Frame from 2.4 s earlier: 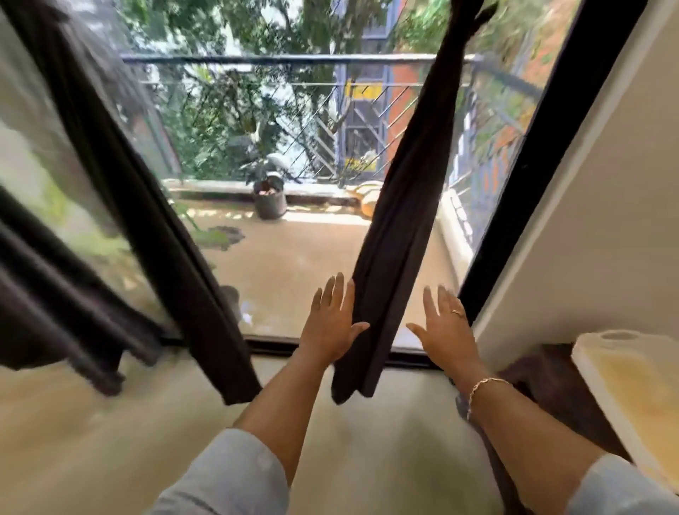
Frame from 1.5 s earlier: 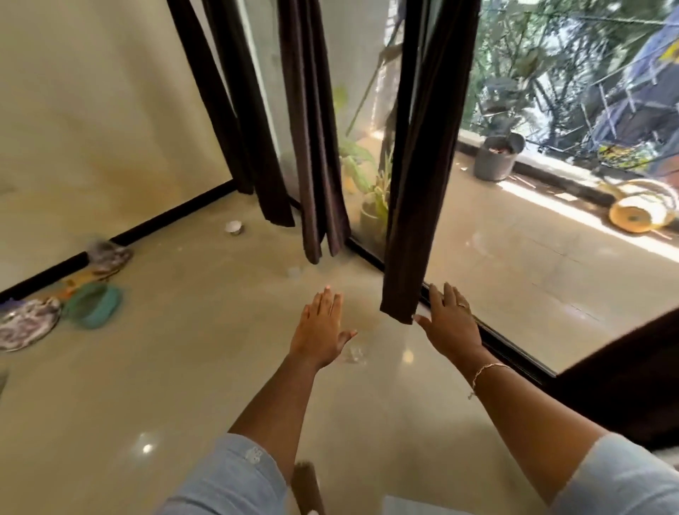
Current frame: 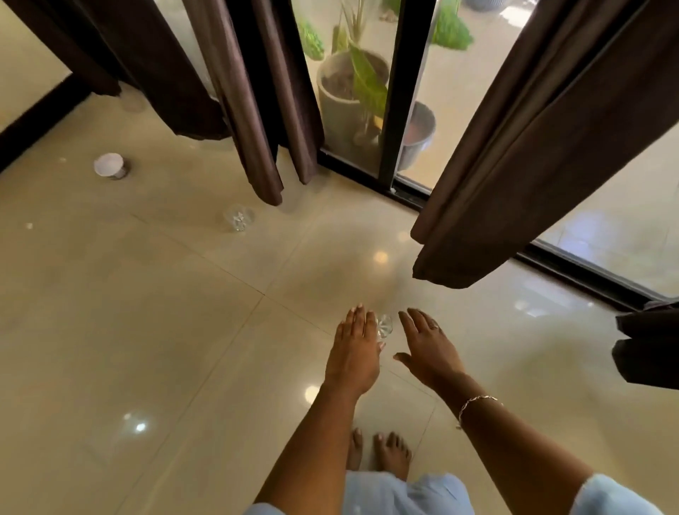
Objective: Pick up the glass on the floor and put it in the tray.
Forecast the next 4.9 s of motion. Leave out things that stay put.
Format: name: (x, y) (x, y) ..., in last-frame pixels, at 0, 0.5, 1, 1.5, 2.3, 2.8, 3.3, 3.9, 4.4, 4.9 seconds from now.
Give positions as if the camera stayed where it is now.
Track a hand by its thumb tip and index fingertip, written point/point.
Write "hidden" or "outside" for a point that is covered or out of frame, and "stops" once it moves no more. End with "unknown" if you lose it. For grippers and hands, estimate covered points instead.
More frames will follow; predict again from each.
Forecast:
clear cut-pattern drinking glass: (383, 326) (383, 326) (374, 323) (398, 265) hidden hidden hidden hidden hidden outside
left hand: (379, 338)/(369, 304) (372, 334)/(359, 316) (372, 327)/(371, 316) (382, 244)/(391, 249) unknown
right hand: (392, 353)/(400, 306) (385, 343)/(381, 304) (381, 331)/(373, 302) (400, 287)/(408, 226) unknown

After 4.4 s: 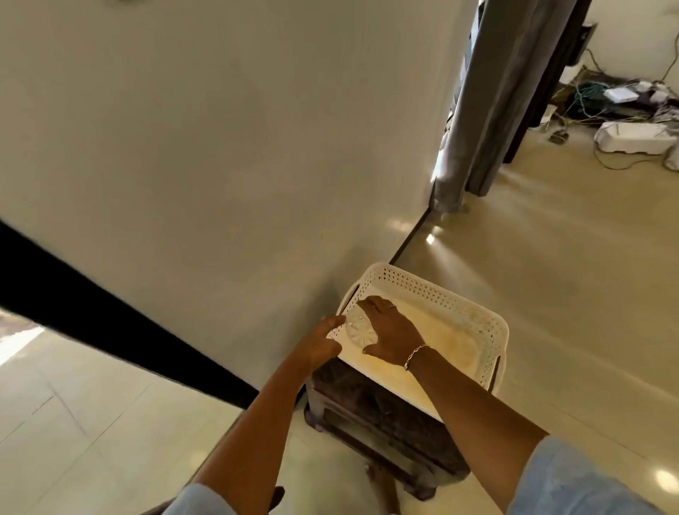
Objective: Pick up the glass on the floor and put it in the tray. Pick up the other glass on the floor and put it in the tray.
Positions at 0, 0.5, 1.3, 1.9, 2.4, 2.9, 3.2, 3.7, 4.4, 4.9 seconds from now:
clear cut-pattern drinking glass: (360, 326) (349, 337) (361, 335) (361, 335) hidden hidden hidden hidden hidden hidden
left hand: (339, 349)/(346, 320) (341, 344)/(339, 322) (358, 338)/(330, 299) (358, 382)/(315, 323) outside unknown
right hand: (359, 348)/(359, 296) (354, 350)/(351, 308) (364, 330)/(376, 284) (382, 371)/(403, 309) outside unknown

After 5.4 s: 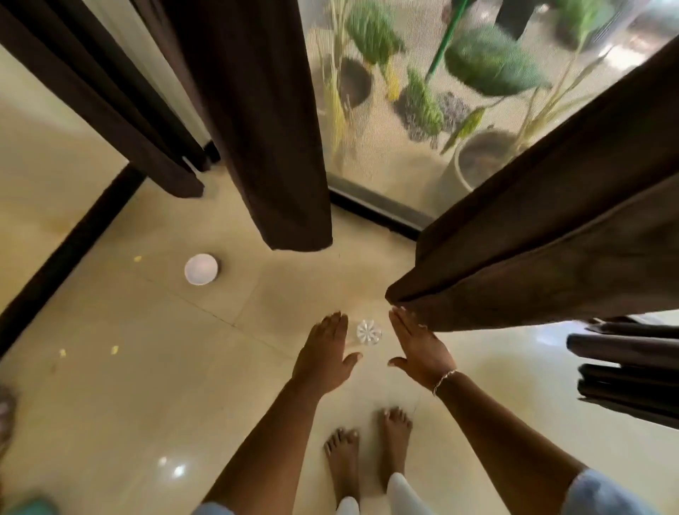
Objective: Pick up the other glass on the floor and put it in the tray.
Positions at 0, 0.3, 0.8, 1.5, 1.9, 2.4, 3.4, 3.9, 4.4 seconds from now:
clear cut-pattern drinking glass: (368, 332) (368, 332) (363, 331) (346, 326) (346, 251) hidden hidden hidden hidden
left hand: (358, 345)/(342, 306) (363, 333)/(347, 307) (368, 338)/(355, 328) (329, 340)/(337, 327) (299, 230)/(331, 239) unknown
right hand: (385, 356)/(391, 303) (371, 343)/(374, 304) (365, 344)/(363, 312) (351, 343)/(346, 298) (342, 286)/(355, 189) unknown

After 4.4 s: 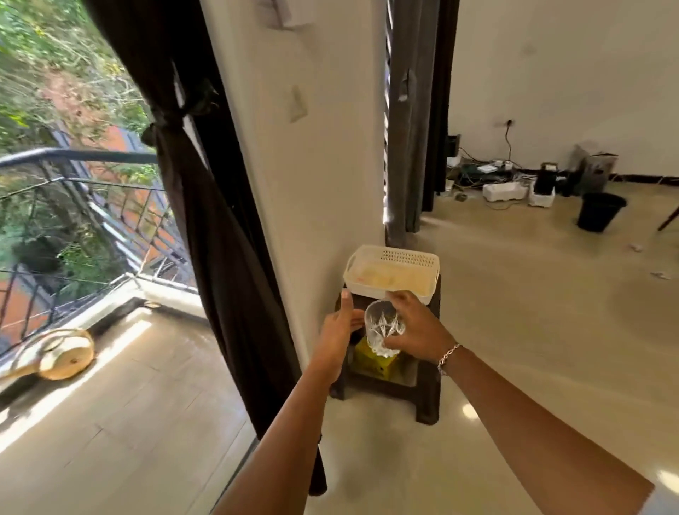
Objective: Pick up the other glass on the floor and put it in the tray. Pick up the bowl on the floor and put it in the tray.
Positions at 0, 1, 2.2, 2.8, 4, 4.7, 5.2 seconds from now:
clear cut-pattern drinking glass: (384, 327) (376, 215) (366, 255) (365, 235) hidden hidden hidden
left hand: (346, 291)/(377, 315) (359, 202)/(372, 223) (362, 249)/(360, 257) (363, 221)/(355, 228) (326, 294)/(294, 282) outside unknown
right hand: (380, 342)/(384, 291) (376, 236)/(378, 212) (368, 269)/(367, 252) (365, 238)/(373, 226) (318, 284)/(314, 259) outside unknown

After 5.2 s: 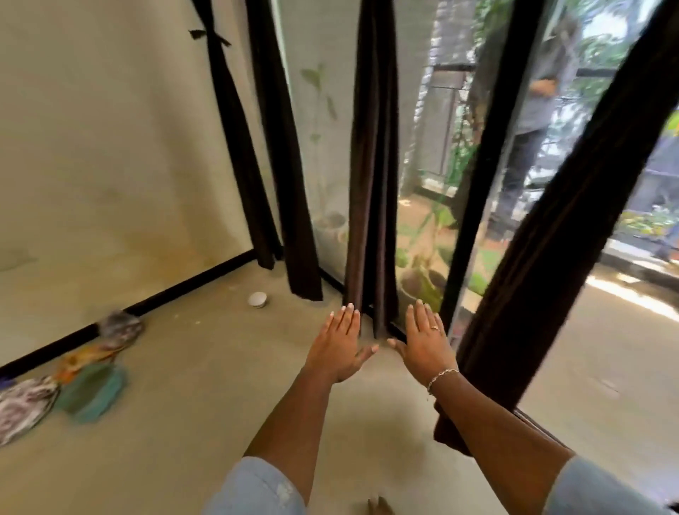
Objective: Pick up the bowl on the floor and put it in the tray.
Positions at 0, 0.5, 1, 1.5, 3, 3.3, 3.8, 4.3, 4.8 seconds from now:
small white bowl: (258, 299) (258, 299) (258, 299) (258, 299) (258, 299) (258, 299) (258, 299) (254, 294) (238, 236)
left hand: (375, 342)/(356, 306) (290, 260)/(271, 243) (220, 231)/(209, 220) (225, 218)/(220, 208) (218, 224)/(230, 217) (231, 252)/(238, 247) (253, 280)/(254, 287) (253, 279)/(255, 291) (232, 224)/(237, 235)
right hand: (390, 336)/(411, 301) (304, 260)/(314, 235) (239, 233)/(250, 215) (244, 214)/(257, 203) (222, 233)/(240, 227) (233, 267)/(249, 266) (263, 290)/(263, 298) (263, 287)/(258, 295) (250, 229)/(238, 233)

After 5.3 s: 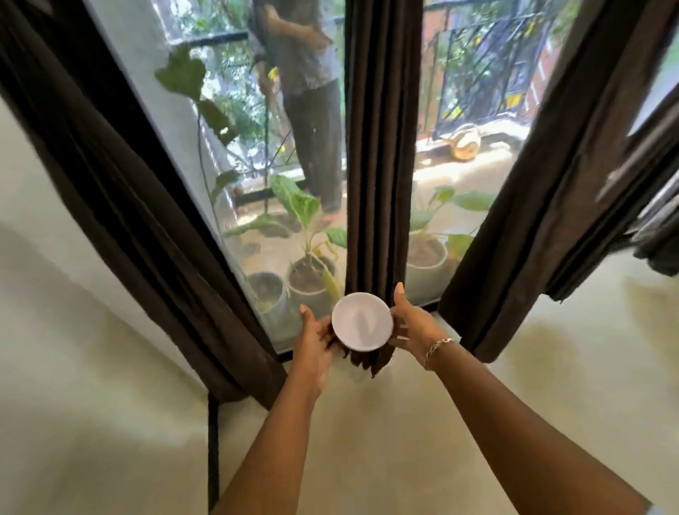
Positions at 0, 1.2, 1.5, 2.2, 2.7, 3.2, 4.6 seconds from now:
small white bowl: (362, 322) outside outside outside outside outside outside
left hand: (308, 306)/(340, 312) outside outside outside outside outside outside
right hand: (393, 286)/(377, 316) outside outside outside outside outside outside

